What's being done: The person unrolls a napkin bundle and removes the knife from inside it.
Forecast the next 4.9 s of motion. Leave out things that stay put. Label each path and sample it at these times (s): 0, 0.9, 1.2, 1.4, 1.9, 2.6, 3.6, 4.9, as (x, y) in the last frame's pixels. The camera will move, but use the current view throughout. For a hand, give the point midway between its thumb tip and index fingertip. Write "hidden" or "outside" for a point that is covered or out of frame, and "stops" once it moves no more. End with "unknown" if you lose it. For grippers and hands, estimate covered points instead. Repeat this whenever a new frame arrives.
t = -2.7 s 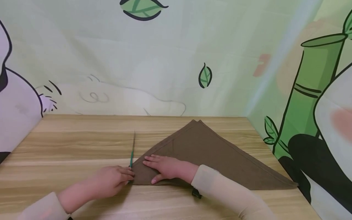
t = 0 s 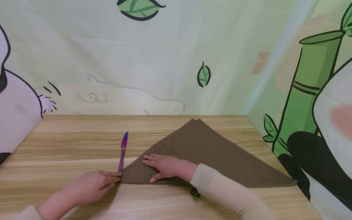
iridescent purple table knife: (122, 156) (122, 157) (121, 157) (123, 157) (123, 157) (116, 147) (114, 132) (114, 135)
left hand: (121, 177) (123, 162) (124, 163) (123, 164) (124, 164) (119, 154) (117, 142) (118, 139)

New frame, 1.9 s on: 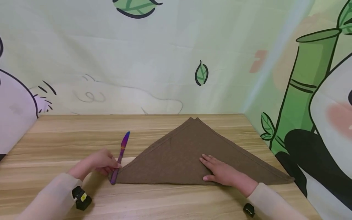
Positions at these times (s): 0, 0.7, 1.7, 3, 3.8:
iridescent purple table knife: (120, 157) (113, 147) (111, 133) (112, 135) hidden
left hand: (121, 164) (117, 154) (115, 142) (115, 139) unknown

